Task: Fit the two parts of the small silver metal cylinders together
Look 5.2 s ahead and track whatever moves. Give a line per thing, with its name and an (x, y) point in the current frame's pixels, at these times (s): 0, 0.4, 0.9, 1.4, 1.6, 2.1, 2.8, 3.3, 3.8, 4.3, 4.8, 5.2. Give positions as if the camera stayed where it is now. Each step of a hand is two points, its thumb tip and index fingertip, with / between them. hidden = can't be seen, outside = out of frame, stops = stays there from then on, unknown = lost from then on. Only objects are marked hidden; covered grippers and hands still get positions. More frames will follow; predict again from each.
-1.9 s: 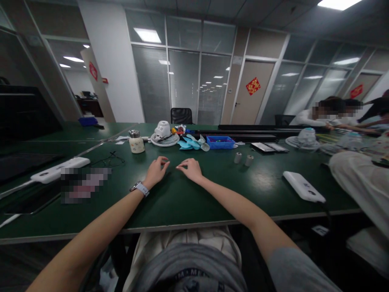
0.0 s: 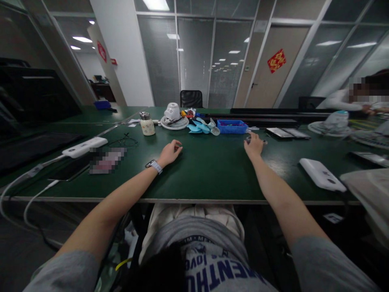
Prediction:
silver metal cylinder: (248, 140) (200, 149) (198, 149) (199, 150) (200, 149) (201, 148) (204, 150) (206, 150) (246, 141) (248, 143) stops
left hand: (182, 148)/(181, 145) (193, 149)/(192, 142) (195, 147)/(196, 139) (186, 149)/(182, 144) (187, 154)/(185, 147) (185, 146)/(183, 145) (185, 148)/(184, 146) (185, 149)/(184, 147) (186, 149)/(185, 147) (178, 144)/(178, 142) stops
right hand: (247, 141)/(250, 133) (200, 150)/(203, 134) (193, 155)/(195, 141) (196, 153)/(200, 142) (196, 153)/(200, 143) (199, 144)/(200, 147) (204, 142)/(204, 146) (202, 143)/(204, 147) (239, 139)/(243, 137) (212, 144)/(216, 134) (192, 152)/(189, 152) (252, 133)/(251, 128)

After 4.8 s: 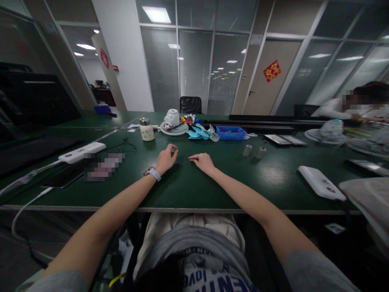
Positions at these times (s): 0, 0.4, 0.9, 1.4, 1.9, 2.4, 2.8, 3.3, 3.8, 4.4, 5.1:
silver metal cylinder: (261, 152) hidden hidden hidden (267, 148) (194, 155) (194, 157) (196, 155) (198, 156) (272, 143) (266, 148)
small dark metal insert: (189, 160) hidden hidden hidden hidden hidden hidden (182, 155) (181, 160) stops
left hand: (178, 151)/(177, 149) (178, 152)/(178, 150) (179, 152)/(178, 150) (179, 152)/(178, 150) (179, 153)/(179, 150) (189, 155)/(190, 151) (192, 153)/(194, 152) (183, 154)/(181, 150) (184, 155)/(182, 151) (181, 152)/(181, 151) (177, 150)/(177, 149)
right hand: (191, 158)/(188, 159) (250, 140)/(250, 135) (250, 143)/(249, 141) (253, 142)/(252, 139) (261, 146)/(268, 144) (188, 160)/(190, 152) (187, 162)/(190, 156) (190, 160)/(193, 155) (194, 157)/(200, 152) (265, 140)/(275, 139) (259, 140)/(270, 133)

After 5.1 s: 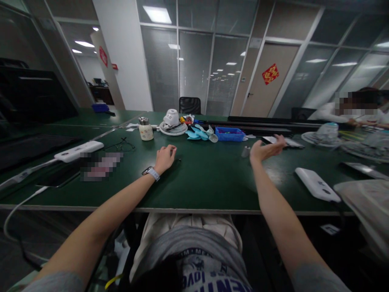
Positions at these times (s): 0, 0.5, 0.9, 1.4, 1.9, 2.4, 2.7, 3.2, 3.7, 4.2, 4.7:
silver metal cylinder: (246, 152) (246, 152) (246, 152) (246, 152) (246, 152) (246, 152) (246, 152) (246, 151) (222, 148) (197, 156) (194, 158)
left hand: (176, 149)/(176, 149) (171, 153)/(175, 152) (172, 154)/(176, 152) (172, 155)/(176, 153) (172, 155)/(176, 152) (173, 155)/(177, 153) (173, 155)/(177, 153) (173, 156)/(178, 154) (177, 154)/(179, 151) (191, 155)/(194, 152) (190, 155)/(192, 155)
right hand: (257, 141)/(268, 134) (179, 164)/(176, 157) (179, 161)/(176, 161) (228, 139)/(224, 135) (263, 148)/(262, 145) (261, 150)/(261, 148) (255, 141)/(255, 144) (244, 150)/(244, 147) (218, 147)/(219, 141) (192, 159)/(192, 143) (189, 162)/(188, 148)

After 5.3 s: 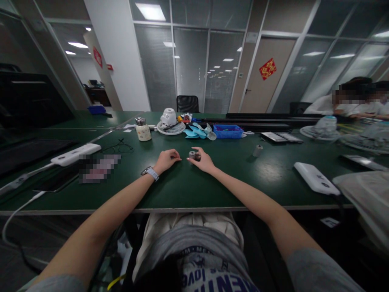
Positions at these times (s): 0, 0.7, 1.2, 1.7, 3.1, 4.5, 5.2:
silver metal cylinder: (193, 155) (200, 151) (237, 147) stops
left hand: (182, 160)/(179, 158) (181, 152)/(180, 153) (180, 152)/(179, 153) (174, 148)/(175, 149) (175, 149)/(176, 151) stops
right hand: (188, 160)/(192, 149) (197, 151)/(201, 147) (234, 147)/(239, 145) (187, 158)/(185, 151) (238, 141)/(234, 138) (239, 141)/(237, 138) (256, 149)/(263, 144)

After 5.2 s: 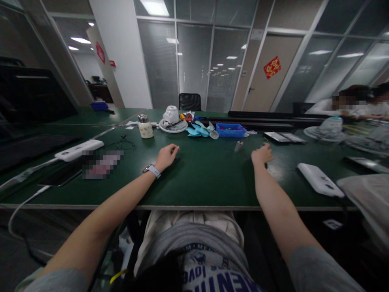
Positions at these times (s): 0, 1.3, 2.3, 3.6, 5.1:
silver metal cylinder: (264, 147) (196, 156) (193, 154) (259, 145) (256, 148)
small dark metal insert: hidden hidden (184, 158) (181, 158) (212, 139)
left hand: (179, 148)/(179, 150) (194, 150)/(195, 148) (184, 157)/(181, 151) (177, 144)/(177, 145) (177, 144)/(175, 144)
right hand: (259, 149)/(266, 144) (191, 160)/(190, 145) (189, 160)/(192, 146) (253, 141)/(253, 140) (215, 141)/(213, 138)

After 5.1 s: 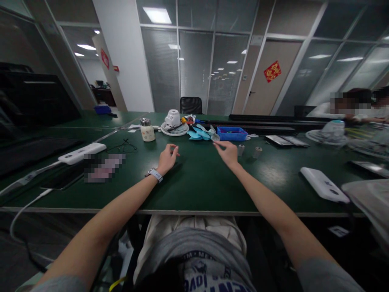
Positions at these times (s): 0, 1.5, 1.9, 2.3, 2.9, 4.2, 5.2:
silver metal cylinder: (241, 150) (242, 148) (226, 150) (198, 157) (196, 159) (244, 147) (244, 149)
small dark metal insert: (213, 143) hidden hidden hidden (185, 151) hidden hidden
left hand: (178, 147)/(177, 147) (179, 148)/(177, 148) (183, 150)/(181, 149) (193, 156)/(192, 150) (185, 151)/(183, 146) (183, 154)/(182, 151) (176, 151)/(176, 148)
right hand: (216, 144)/(214, 142) (239, 146)/(242, 140) (222, 150)/(224, 140) (192, 163)/(192, 148) (192, 165)/(194, 150) (238, 147)/(241, 146) (176, 168)/(175, 162)

